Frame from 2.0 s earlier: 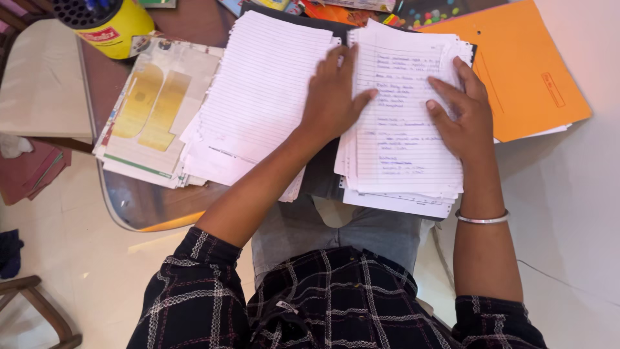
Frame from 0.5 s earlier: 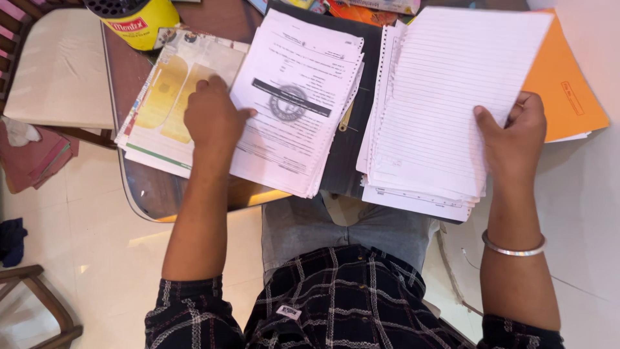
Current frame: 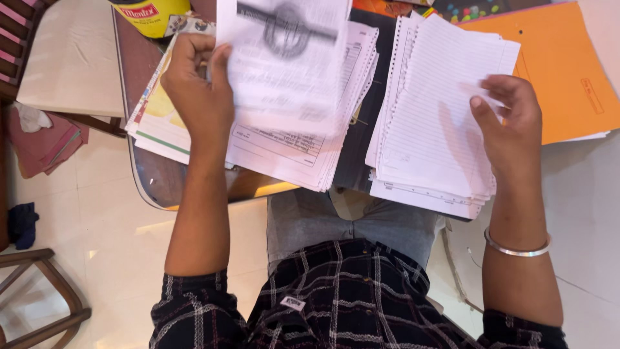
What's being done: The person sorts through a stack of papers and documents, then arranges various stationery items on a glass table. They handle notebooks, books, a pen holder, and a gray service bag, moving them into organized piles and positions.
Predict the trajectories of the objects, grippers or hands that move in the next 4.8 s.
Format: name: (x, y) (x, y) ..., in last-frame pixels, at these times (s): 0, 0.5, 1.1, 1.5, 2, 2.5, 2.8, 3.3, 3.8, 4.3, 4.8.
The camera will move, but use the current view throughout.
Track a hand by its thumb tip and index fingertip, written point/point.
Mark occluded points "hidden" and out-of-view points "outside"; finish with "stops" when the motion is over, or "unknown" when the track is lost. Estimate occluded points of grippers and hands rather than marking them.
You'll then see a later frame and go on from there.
printed sheet with black band: (286, 44) (448, 87) (444, 115) (444, 115) (444, 115) hidden hidden hidden hidden hidden hidden
printed sheet with round seal: (286, 150) (286, 150) (273, 79) (285, 47) (412, 85) (431, 105) hidden hidden hidden hidden hidden
printed sheet with round seal: hidden hidden hidden hidden (318, 63) (323, 67) (409, 107) (445, 114) (479, 78) hidden hidden
printed sheet with round seal: hidden hidden hidden hidden (214, 116) (214, 116) (214, 116) (277, 99) (375, 71) (444, 106) (440, 109)
printed sheet with round seal: hidden hidden hidden hidden hidden hidden hidden hidden (266, 73) (262, 74) (334, 54)
left hand: (227, 44)/(218, 50) (297, 95)/(272, 64) (222, 59)/(215, 60) (218, 49)/(206, 54) (283, 66)/(278, 62) (267, 68)/(262, 72) (338, 99)/(331, 79) (234, 98)/(214, 87) (313, 90)/(305, 89) (237, 104)/(208, 82) (269, 64)/(262, 68)
right hand: (470, 100)/(489, 84) (487, 87)/(487, 76) (487, 119)/(525, 97) (477, 104)/(473, 95) (465, 99)/(461, 102) (478, 102)/(517, 80) (463, 107)/(458, 97) (479, 117)/(499, 111) (459, 103)/(434, 98) (489, 114)/(491, 116) (475, 107)/(460, 96)

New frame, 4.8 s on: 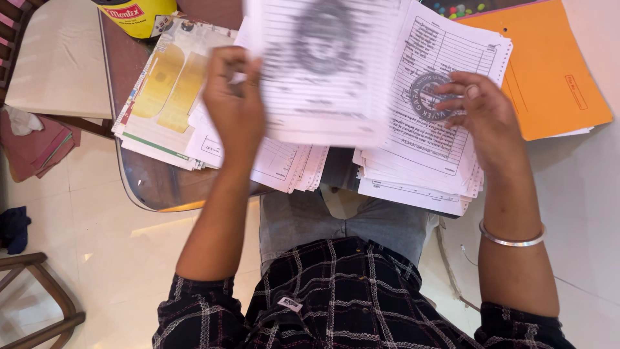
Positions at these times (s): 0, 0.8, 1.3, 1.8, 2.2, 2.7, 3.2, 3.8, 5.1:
printed sheet with round seal: (325, 44) (435, 102) (434, 104) hidden hidden hidden hidden hidden hidden
blank ruled sheet: hidden (273, 101) (300, 57) (447, 93) (442, 106) (436, 106) (436, 106) hidden hidden
printed sheet with round seal: hidden hidden (266, 141) (266, 141) (263, 103) (243, 67) (389, 87) (435, 107) hidden
printed sheet with seal and large scrawl: hidden hidden hidden hidden hidden (270, 135) (270, 135) (260, 93) (443, 117)
printed sheet with round seal: hidden hidden hidden hidden hidden hidden hidden (319, 111) (275, 113)
left hand: (259, 56)/(253, 61) (221, 86)/(210, 75) (246, 55)/(237, 47) (257, 94)/(223, 63) (222, 85)/(213, 75) (191, 56)/(192, 48) (327, 77)/(319, 61) (230, 104)/(204, 86) (256, 120)/(225, 91)
right hand: (469, 93)/(455, 83) (465, 105)/(511, 81) (447, 91)/(438, 79) (477, 93)/(486, 103) (464, 112)/(504, 89) (475, 111)/(515, 88) (431, 94)/(432, 79) (462, 109)/(495, 95) (477, 117)/(508, 100)

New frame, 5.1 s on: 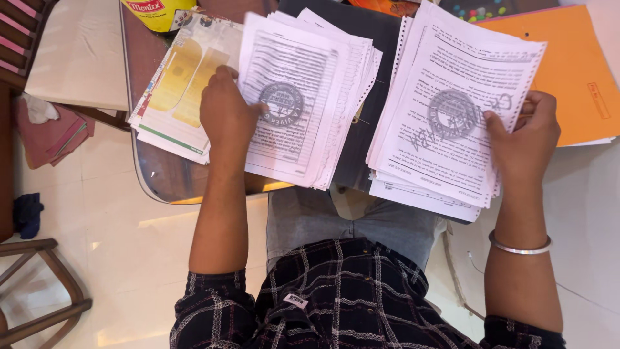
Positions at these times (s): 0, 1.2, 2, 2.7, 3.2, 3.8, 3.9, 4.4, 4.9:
printed sheet with round seal: (283, 103) (457, 106) (492, 78) hidden hidden hidden hidden hidden hidden
blank ruled sheet: hidden (294, 98) (399, 92) (455, 109) (453, 111) hidden hidden hidden hidden
printed sheet with round seal: hidden hidden (280, 92) (289, 89) (323, 41) (465, 104) (452, 112) (450, 116) hidden
printed sheet with black band: hidden hidden hidden hidden (296, 149) (296, 149) (288, 100) (354, 53) (463, 95)
left hand: (263, 108)/(234, 77) (260, 99)/(240, 83) (348, 100)/(344, 87) (243, 70)/(235, 70) (260, 37)/(255, 33) (257, 105)/(226, 82) (247, 100)/(227, 86) (295, 66)/(289, 61) (274, 111)/(239, 75)
right hand: (488, 116)/(521, 100) (491, 115)/(508, 108) (479, 108)/(457, 100) (479, 128)/(527, 101) (497, 98)/(491, 90) (494, 114)/(506, 106) (476, 125)/(525, 102) (494, 115)/(478, 103) (505, 119)/(506, 112)

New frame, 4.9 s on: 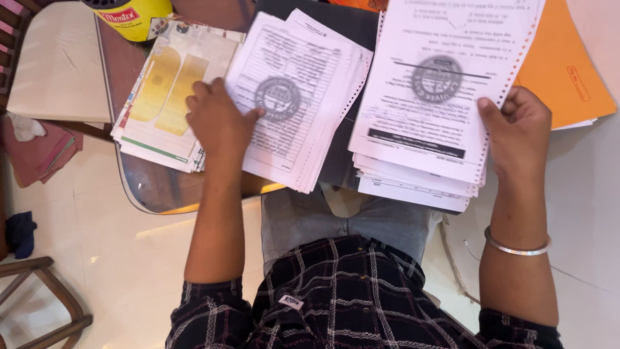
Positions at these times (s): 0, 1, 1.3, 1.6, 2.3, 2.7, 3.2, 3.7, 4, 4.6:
printed sheet with round seal: (278, 99) (402, 87) (463, 84) (448, 104) (484, 66) hidden hidden hidden hidden hidden
printed sheet with round seal: hidden (260, 106) (260, 106) (281, 115) (377, 49) (447, 108) (447, 118) (447, 118) hidden hidden
printed sheet with round seal: hidden hidden hidden hidden (307, 175) (307, 175) (272, 119) (318, 78) (395, 105) (433, 116)
left hand: (259, 112)/(222, 80) (333, 97)/(328, 81) (271, 109)/(237, 75) (249, 113)/(232, 108) (317, 61)/(313, 53) (273, 127)/(245, 95) (228, 95)/(221, 87) (255, 62)/(244, 68) (326, 85)/(308, 93) (235, 69)/(229, 84)
right hand: (484, 98)/(485, 92) (455, 106)/(449, 93) (507, 99)/(506, 90) (487, 111)/(525, 91) (476, 87)/(454, 78) (496, 113)/(496, 106) (482, 124)/(524, 101) (469, 116)/(468, 101) (448, 114)/(444, 107) (485, 113)/(503, 103)

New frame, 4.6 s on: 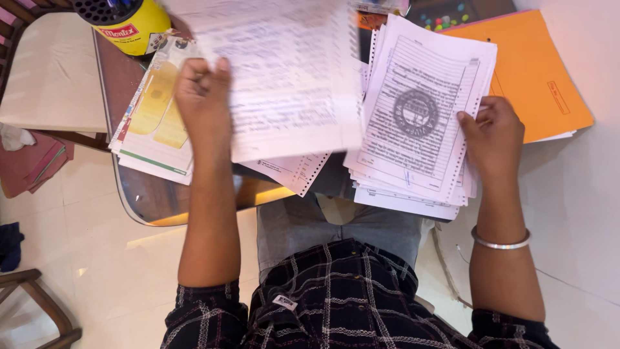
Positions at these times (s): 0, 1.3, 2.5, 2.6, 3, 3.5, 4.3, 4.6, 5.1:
white file folder with black lining: (334, 170) (334, 170) (334, 170) (334, 170) (334, 170) (356, 115) (425, 117) (412, 160) (377, 169)
handwritten ruled sheet: (286, 82) (420, 112) hidden hidden hidden hidden hidden hidden hidden
printed chapter title sheet: hidden (248, 53) (417, 115) (429, 120) (429, 120) hidden hidden hidden hidden
printed sheet with round seal: (295, 170) (295, 170) (276, 92) (255, 63) (379, 80) (425, 118) hidden hidden hidden
left hand: (225, 61)/(219, 76) (202, 73)/(193, 78) (234, 106)/(219, 98) (221, 90)/(211, 84) (324, 103)/(308, 85) (264, 121)/(229, 104) (368, 178)/(383, 153) (364, 183)/(349, 153) (345, 198)/(339, 178)
right hand: (465, 111)/(482, 102) (478, 112)/(494, 101) (441, 140)/(482, 110) (440, 139)/(480, 109) (450, 135)/(480, 119) (446, 157)/(486, 142) (497, 138)/(450, 138) (438, 177)/(433, 162) (412, 209)/(409, 198)

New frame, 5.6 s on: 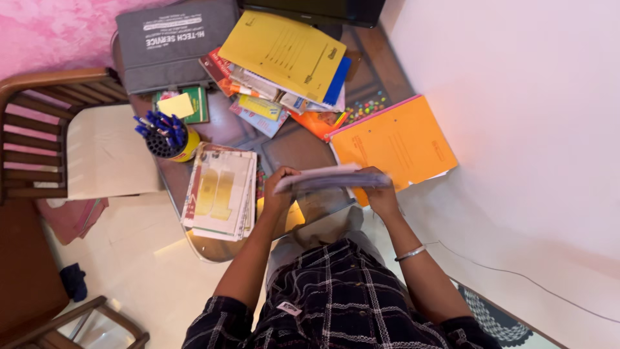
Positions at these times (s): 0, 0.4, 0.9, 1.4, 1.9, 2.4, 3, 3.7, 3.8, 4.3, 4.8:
white file folder with black lining: (332, 180) (381, 161) (374, 165) (385, 173) stops
stack of notebooks with gold-marked cover: (220, 192) (220, 192) (220, 192) (220, 192) (215, 219) (204, 220) (233, 213) (250, 214) (250, 221) (257, 207) (300, 195)
left hand: (294, 178)/(298, 173) (322, 174)/(316, 163) (336, 182)/(323, 167) (307, 186)/(301, 178) (220, 213)/(193, 202) (240, 218)/(217, 204) (254, 212)/(236, 196) (265, 210)/(261, 198) (269, 210)/(267, 199) (270, 203)/(266, 189) (296, 194)/(294, 180)
right hand: (361, 180)/(359, 175) (384, 192)/(391, 184) (384, 192)/(379, 192) (378, 205)/(375, 210) (331, 186)/(327, 186) (310, 203)/(305, 203) (301, 196)/(295, 197) (296, 201)/(295, 186) (298, 202)/(296, 184) (307, 185)/(307, 175) (347, 192)/(354, 183)

